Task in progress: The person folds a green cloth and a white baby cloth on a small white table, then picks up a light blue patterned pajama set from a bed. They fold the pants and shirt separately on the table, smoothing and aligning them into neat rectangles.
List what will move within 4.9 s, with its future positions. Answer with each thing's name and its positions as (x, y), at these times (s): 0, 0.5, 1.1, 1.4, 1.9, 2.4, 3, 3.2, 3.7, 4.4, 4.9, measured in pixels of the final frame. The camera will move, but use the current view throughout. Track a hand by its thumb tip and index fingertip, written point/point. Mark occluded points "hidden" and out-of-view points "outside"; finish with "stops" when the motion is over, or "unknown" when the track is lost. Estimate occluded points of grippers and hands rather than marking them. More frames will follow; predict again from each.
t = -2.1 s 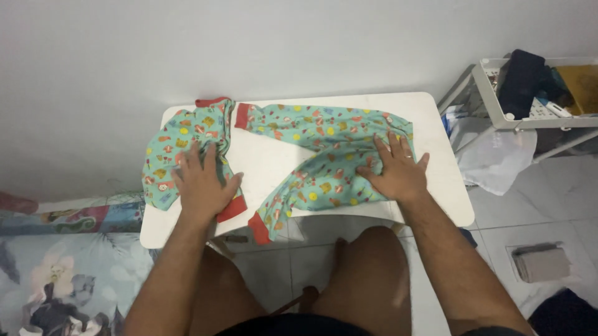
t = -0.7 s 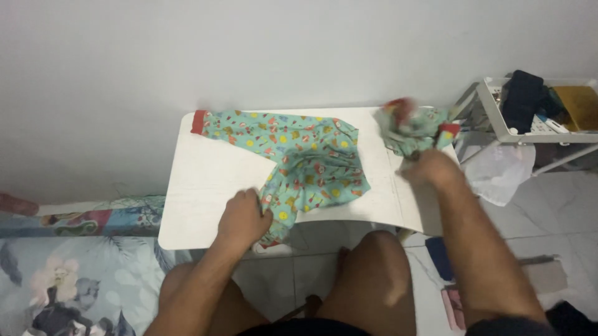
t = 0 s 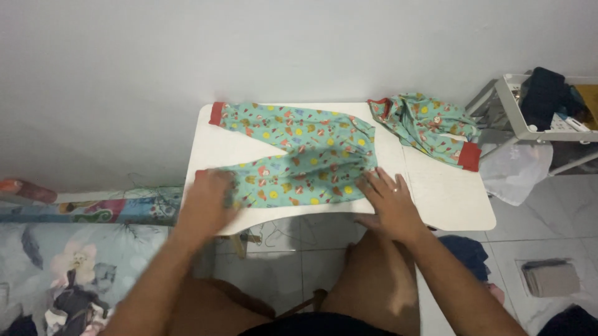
green patterned pajama pants: (304, 157) (306, 175) (310, 150) (311, 147) (301, 147) (295, 158) (293, 162) (288, 160) (289, 157) (284, 156) (282, 156)
left hand: (232, 202)/(227, 175) (236, 236)/(234, 227) (230, 117)/(226, 116) (250, 96)/(240, 99) (232, 129)/(213, 125) (263, 180)/(265, 174) (271, 161)/(259, 140) (239, 150)/(222, 132) (273, 162)/(257, 140) (261, 164)/(248, 142) (260, 163)/(242, 140)
right hand: (358, 216)/(358, 183) (380, 223)/(377, 219) (397, 165)/(398, 158) (395, 151)/(401, 149) (368, 146)/(383, 130) (345, 182)/(349, 180) (315, 168)/(333, 139) (316, 167)/(335, 138) (318, 162)/(341, 132) (302, 160)/(316, 131) (304, 158)/(317, 131)

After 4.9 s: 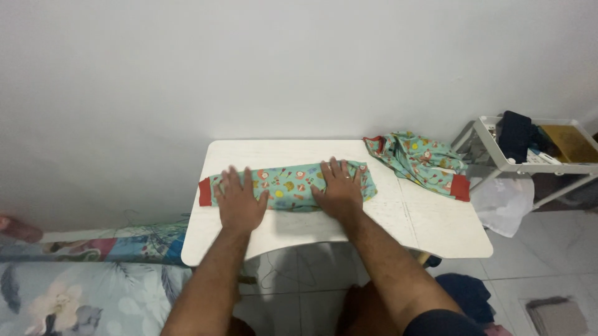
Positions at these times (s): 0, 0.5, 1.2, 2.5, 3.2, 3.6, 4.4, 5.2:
left hand: (269, 193)/(252, 172) (270, 190)/(254, 175) (276, 197)/(272, 179) (273, 196)/(265, 176) (268, 193)/(250, 177) (271, 194)/(256, 178) (276, 187)/(262, 170) (250, 188)/(231, 172)
right hand: (311, 188)/(322, 164) (312, 190)/(321, 167) (310, 194)/(312, 173) (312, 196)/(316, 170) (316, 189)/(326, 170) (315, 190)/(324, 171) (308, 193)/(317, 170) (340, 177)/(364, 162)

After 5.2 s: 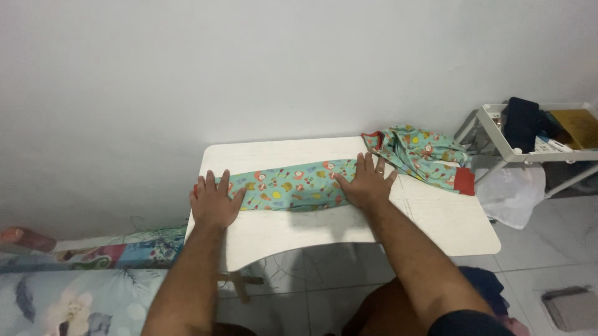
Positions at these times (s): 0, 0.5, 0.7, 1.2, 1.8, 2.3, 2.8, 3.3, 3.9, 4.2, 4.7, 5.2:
left hand: (245, 189)/(226, 174) (307, 188)/(299, 172) (280, 189)/(264, 171) (268, 188)/(264, 175) (279, 191)/(270, 175) (280, 192)/(264, 175) (274, 190)/(256, 173) (276, 188)/(257, 173) (281, 191)/(274, 173) (277, 189)/(259, 174) (280, 190)/(267, 172) (282, 192)/(274, 175)
right hand: (336, 174)/(361, 157) (308, 189)/(314, 165) (312, 185)/(327, 160) (312, 186)/(321, 161) (315, 186)/(320, 167) (314, 186)/(323, 166) (318, 185)/(329, 165) (320, 185)/(329, 163) (315, 187)/(317, 165) (319, 184)/(327, 163) (319, 188)/(323, 164) (315, 189)/(317, 168)

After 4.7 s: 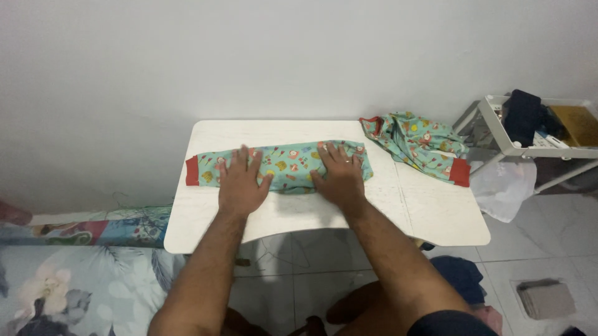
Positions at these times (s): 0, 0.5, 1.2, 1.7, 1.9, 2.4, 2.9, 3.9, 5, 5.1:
green patterned pajama pants: (282, 169) (282, 168) (280, 170) (264, 171) (269, 171) (292, 168) (276, 176) (291, 166) (299, 214) (288, 184)
left hand: (271, 174)/(258, 154) (273, 176)/(266, 158) (213, 171)/(187, 174) (181, 169)/(166, 168) (202, 151)/(191, 145) (296, 172)/(287, 170) (231, 171)/(222, 172) (308, 165)/(301, 155) (279, 230)/(287, 206) (270, 191)/(263, 170)
right hand: (312, 173)/(318, 149) (308, 174)/(311, 153) (312, 176)/(318, 155) (319, 171)/(329, 148) (320, 170)/(332, 148) (322, 171)/(333, 149) (326, 166)/(336, 147) (330, 162)/(333, 153) (324, 161)/(326, 154) (321, 161)/(328, 156)

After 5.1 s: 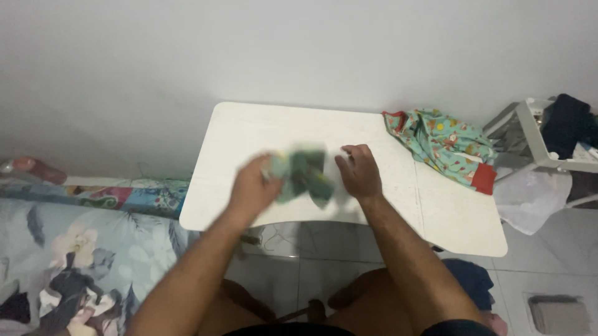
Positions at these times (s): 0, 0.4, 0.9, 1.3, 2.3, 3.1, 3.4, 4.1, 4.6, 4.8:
green patterned pajama pants: (301, 175) (246, 129) (242, 130) stops
green patterned pajama shirt: (444, 146) (444, 146) (444, 146) (446, 141) (337, 136) (338, 138) stops
left hand: (282, 180)/(276, 159) (237, 131)/(227, 134) (278, 157)/(266, 136) (273, 155)/(260, 133) (307, 123)/(309, 113) (330, 136)/(332, 124) (322, 131)/(325, 125) (331, 127)/(331, 125) stops
right hand: (336, 155)/(344, 150) (336, 157)/(345, 154) (335, 162)/(344, 155) (417, 141)/(427, 139) (357, 120)/(368, 103) (337, 130)/(352, 119) (339, 122)/(339, 116) (342, 119)/(339, 118) (343, 123)/(341, 122) (342, 123)/(344, 115)

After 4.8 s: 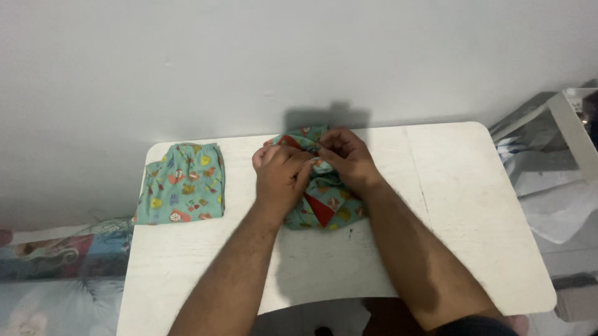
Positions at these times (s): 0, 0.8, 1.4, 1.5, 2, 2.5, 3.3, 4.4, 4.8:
right hand: (321, 151)/(323, 140) (313, 156)/(310, 148) (314, 157)/(309, 150) (312, 159)/(308, 150) (317, 155)/(315, 151) (316, 151)/(315, 148) (310, 159)/(308, 152) (312, 159)/(311, 156) (312, 160)/(314, 151)

